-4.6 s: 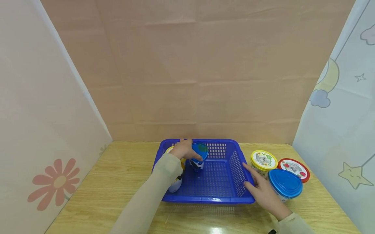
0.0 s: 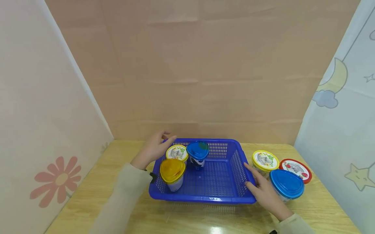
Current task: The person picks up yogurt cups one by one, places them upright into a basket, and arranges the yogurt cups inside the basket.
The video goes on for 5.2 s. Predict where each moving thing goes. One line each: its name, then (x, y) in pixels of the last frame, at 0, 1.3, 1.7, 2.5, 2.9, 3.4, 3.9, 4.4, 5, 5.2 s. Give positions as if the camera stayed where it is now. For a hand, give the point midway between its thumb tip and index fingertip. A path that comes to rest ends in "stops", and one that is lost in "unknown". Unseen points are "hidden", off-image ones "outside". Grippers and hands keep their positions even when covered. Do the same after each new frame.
yogurt cup with plain blue lid: (286, 186) (286, 186) (286, 186) (286, 186) (283, 187) (283, 186) (282, 186) (282, 184) (280, 178) (279, 174)
left hand: (175, 136) (161, 165) stops
right hand: (248, 174) (248, 174) (249, 173) (285, 173) (292, 182) (296, 189) (295, 187) (293, 184) (291, 175) (291, 171)

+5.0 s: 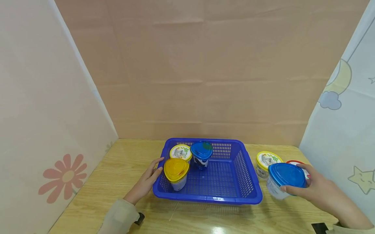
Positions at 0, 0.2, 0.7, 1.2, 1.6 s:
yogurt cup with plain blue lid: (285, 179) (283, 175) (273, 164) (253, 158) (235, 160)
right hand: (296, 176) (296, 172) (285, 162) (263, 155) (242, 155)

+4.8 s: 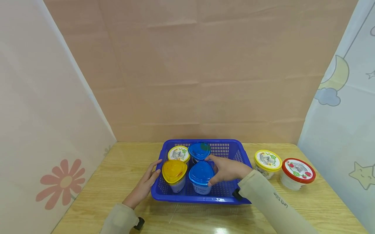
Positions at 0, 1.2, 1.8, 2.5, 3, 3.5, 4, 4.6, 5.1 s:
right hand: (209, 175) (209, 174) (208, 174) (208, 173) (208, 174) (210, 171) (230, 157) (296, 156) (311, 169)

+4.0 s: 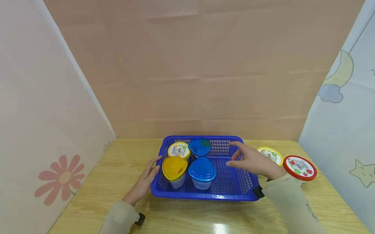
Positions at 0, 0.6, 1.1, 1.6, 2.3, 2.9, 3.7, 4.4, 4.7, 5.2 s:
yogurt cup with red-rimmed lid: (298, 170) (298, 170) (298, 171) (298, 171) (298, 170) (300, 169) (302, 162) (303, 156) (300, 153) (289, 149)
right hand: (231, 155) (298, 154) (312, 167) (310, 174) (310, 173) (313, 172) unknown

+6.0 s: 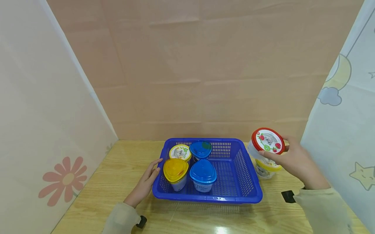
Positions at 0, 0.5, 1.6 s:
yogurt cup with red-rimmed lid: (266, 144) (249, 139) (230, 147)
right hand: (277, 145) (259, 141) (236, 148)

